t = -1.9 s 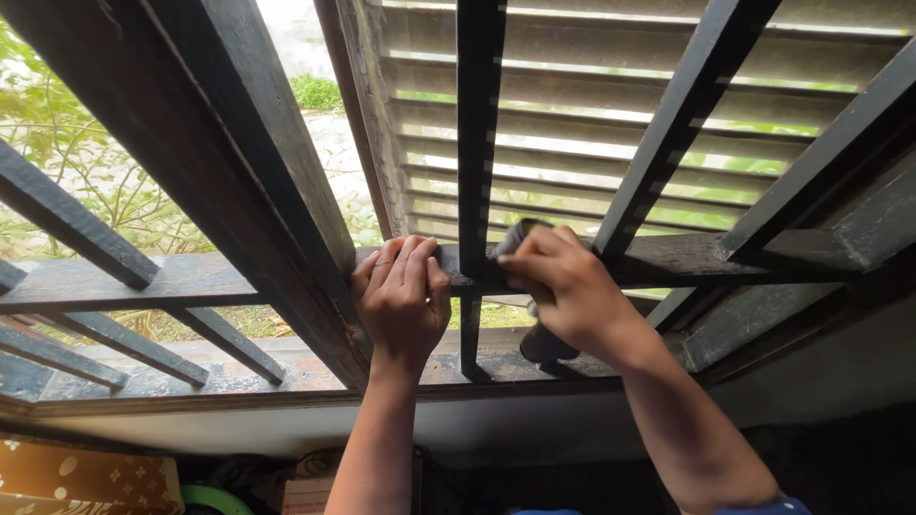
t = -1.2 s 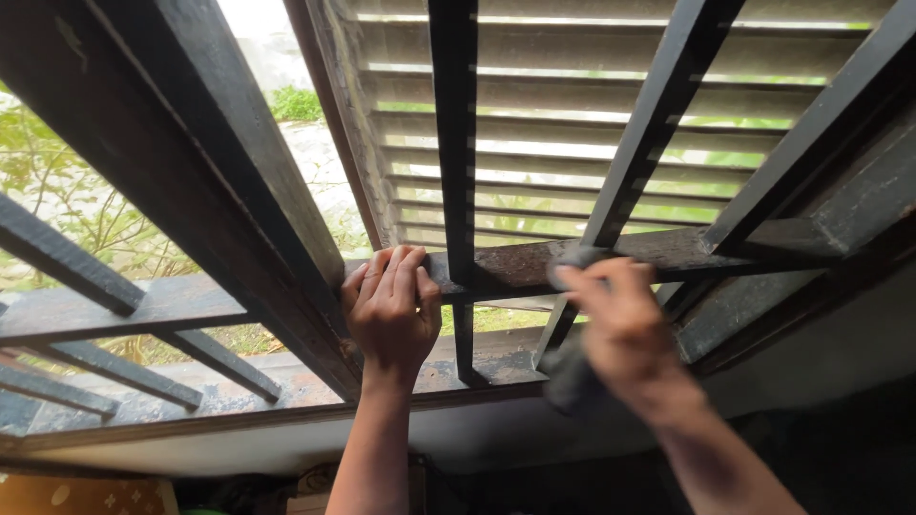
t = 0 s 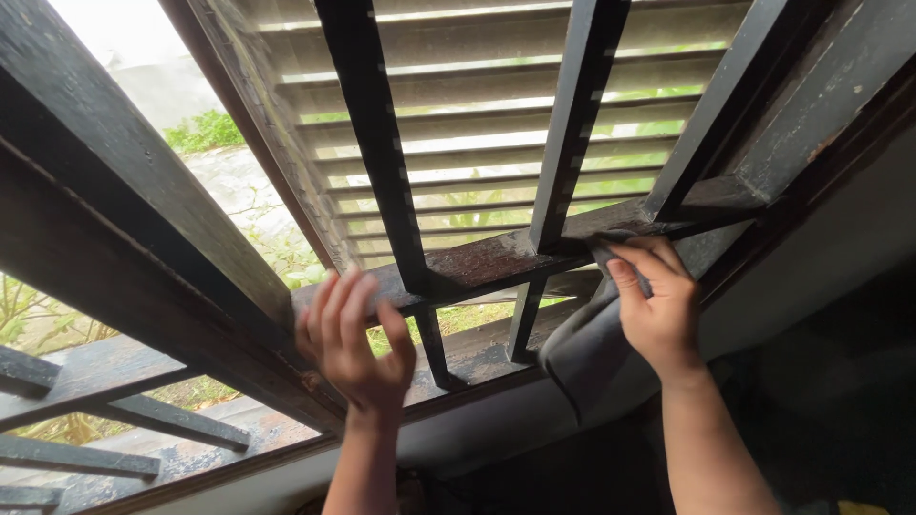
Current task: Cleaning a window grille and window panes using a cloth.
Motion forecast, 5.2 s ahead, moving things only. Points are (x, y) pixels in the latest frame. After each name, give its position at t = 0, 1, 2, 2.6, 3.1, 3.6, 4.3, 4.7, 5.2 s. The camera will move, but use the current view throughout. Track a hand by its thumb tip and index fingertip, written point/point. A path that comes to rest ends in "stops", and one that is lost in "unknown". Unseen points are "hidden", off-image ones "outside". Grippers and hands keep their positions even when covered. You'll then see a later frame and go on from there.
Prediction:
grey and yellow cleaning cloth: (594, 332) (498, 322) (490, 248) (490, 265) (533, 279) (617, 340) (577, 262) (577, 270) (574, 234)
left hand: (382, 300)/(367, 280) (510, 350)/(476, 331) (533, 282)/(520, 251) (572, 254)/(523, 229) (591, 324)/(576, 304) (622, 321)/(614, 309) (494, 260)/(480, 247) stops
right hand: (611, 261)/(609, 246) (604, 286)/(611, 263) (558, 278)/(586, 220) (564, 278)/(586, 217) (574, 279)/(586, 215) (622, 375)/(621, 297) (556, 247)/(544, 218) (563, 255)/(567, 249) (557, 276)/(580, 246)

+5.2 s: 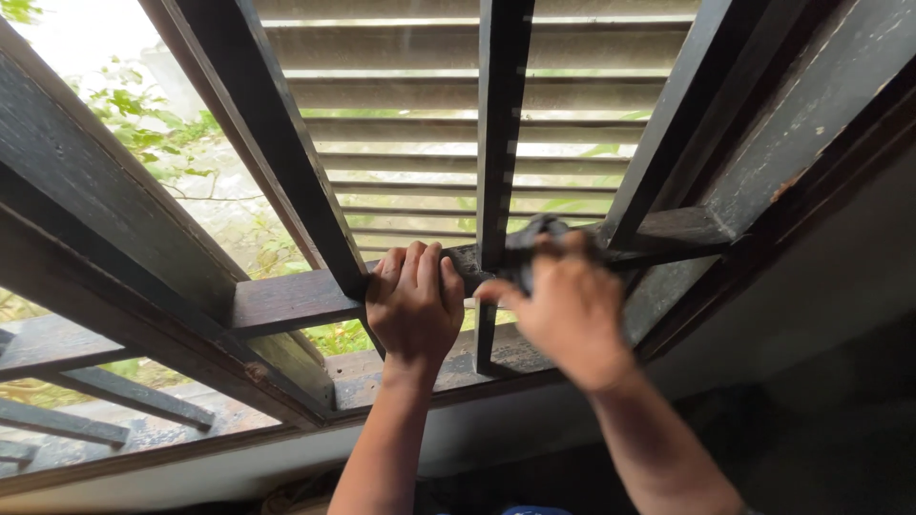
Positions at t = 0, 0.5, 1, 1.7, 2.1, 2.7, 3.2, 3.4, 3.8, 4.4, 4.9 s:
grey and yellow cleaning cloth: (541, 243) (519, 259) (576, 257) (513, 276) (565, 249) (556, 319) (482, 277) (473, 309) (552, 245) (507, 264) (653, 250)
left hand: (444, 257)/(437, 245) (441, 257)/(433, 246) (440, 257)/(431, 243) (439, 256)/(432, 243) (440, 256)/(433, 244) (443, 255)/(433, 241) (438, 256)/(428, 240) (436, 256)/(426, 237) (428, 252)/(419, 233) (420, 251)/(416, 234) (484, 304)/(490, 286)
right hand: (518, 282)/(547, 255) (536, 253)/(510, 238) (571, 296)/(578, 269) (513, 297)/(531, 287) (563, 254)/(580, 261) (517, 250)/(526, 249) (472, 316)/(480, 281) (491, 308)/(487, 274) (532, 267)/(542, 279) (496, 277)/(501, 261) (633, 256)/(648, 273)

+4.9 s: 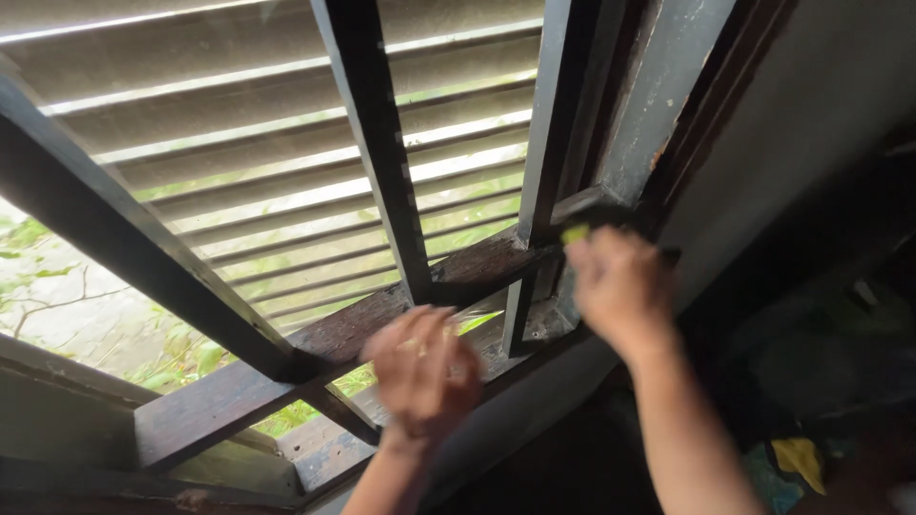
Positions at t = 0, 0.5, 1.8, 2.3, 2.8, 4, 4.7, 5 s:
grey and yellow cleaning cloth: (590, 232) (588, 209) (639, 301) (629, 289) (584, 260) (593, 239) (598, 243) (602, 286)
left hand: (451, 338)/(452, 319) (499, 298)/(498, 276) (496, 298)/(496, 275) (494, 294)/(494, 274) (491, 296)/(490, 276) (489, 301)/(501, 274) stops
right hand: (575, 243)/(592, 254) (586, 242)/(591, 244) (629, 226)/(626, 232) (626, 244)/(639, 243) (575, 248)/(596, 264) (587, 254)/(599, 228) (573, 269)/(600, 218) (572, 210)/(572, 199)

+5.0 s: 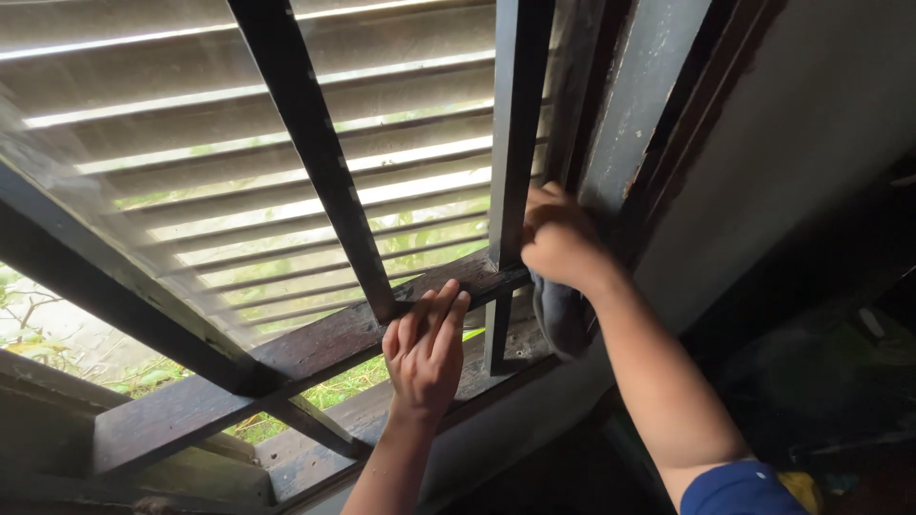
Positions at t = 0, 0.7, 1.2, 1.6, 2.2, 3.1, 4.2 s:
grey and yellow cleaning cloth: (558, 303) (537, 277) (540, 272) (560, 306) (458, 366) (548, 262) (531, 289)
left hand: (445, 316)/(459, 292) (446, 320)/(454, 292) (445, 321)/(453, 299) (443, 319)/(452, 295) (446, 325)/(445, 308) stops
right hand: (531, 229)/(531, 219) (528, 263)/(532, 255) (520, 271)/(528, 242) (539, 239)/(533, 238) (474, 310)/(464, 287) (570, 231)/(552, 224) (518, 280)/(532, 262)

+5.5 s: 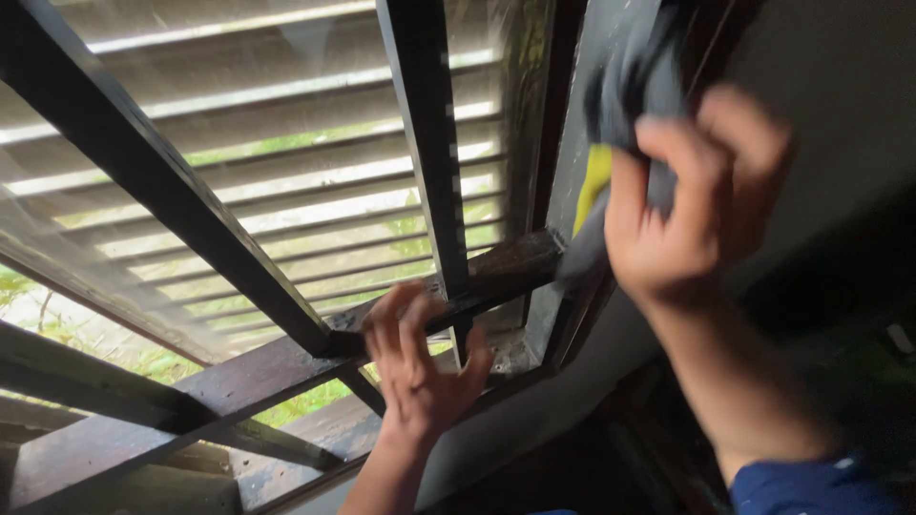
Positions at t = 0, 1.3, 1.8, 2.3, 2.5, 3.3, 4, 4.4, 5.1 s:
grey and yellow cleaning cloth: (618, 136) outside outside (595, 36) outside (616, 37) (566, 271) (566, 133) (291, 110)
left hand: (468, 329)/(434, 298) (487, 230)/(462, 226) (485, 234)/(465, 230) (475, 220)/(411, 163) (473, 192)/(437, 130) (448, 181)/(425, 148) (451, 172)/(443, 136) (472, 197)/(450, 156) (288, 235)/(229, 193)
right hand: (636, 134)/(646, 118) outside outside outside outside outside (596, 269)/(604, 249) (584, 119)/(600, 79) (284, 20)/(295, 3)

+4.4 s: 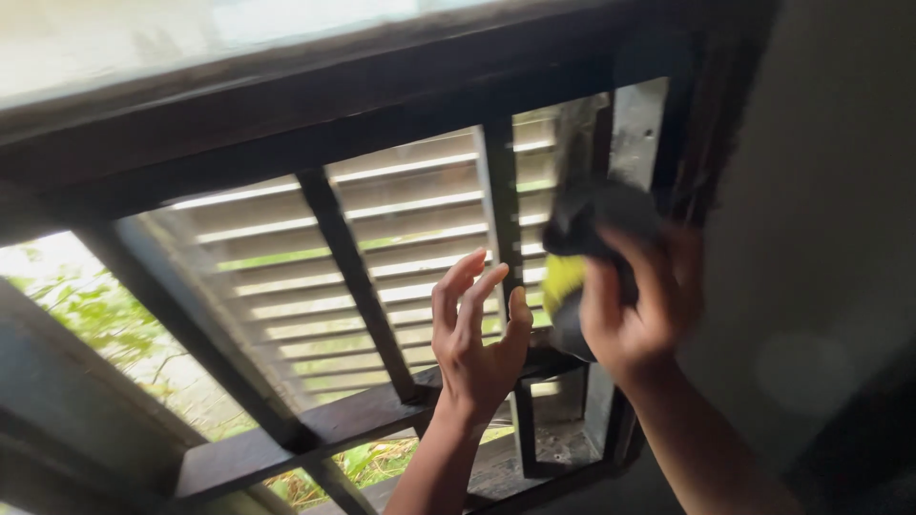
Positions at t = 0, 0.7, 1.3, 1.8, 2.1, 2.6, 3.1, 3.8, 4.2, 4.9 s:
grey and yellow cleaning cloth: (584, 257) (391, 226) (494, 242) (373, 274) (373, 281) (464, 181) (571, 184) (533, 186) (535, 162) (564, 248)
left hand: (516, 294)/(502, 267) (382, 315)/(348, 284) (404, 301)/(373, 275) (342, 315)/(368, 304) (380, 315)/(373, 296) (485, 308)/(484, 303) (532, 279)/(511, 245) (538, 284)/(509, 254) (525, 290)/(500, 258) (518, 305)/(476, 268)
right hand: (597, 247)/(605, 226) (396, 173)/(403, 160) (412, 140)/(411, 128) (369, 163)/(352, 179) (375, 193)/(378, 181) (469, 151)/(478, 120) (589, 143)/(584, 149) (595, 87)/(580, 75) (504, 174)/(525, 202) (611, 216)/(607, 195)

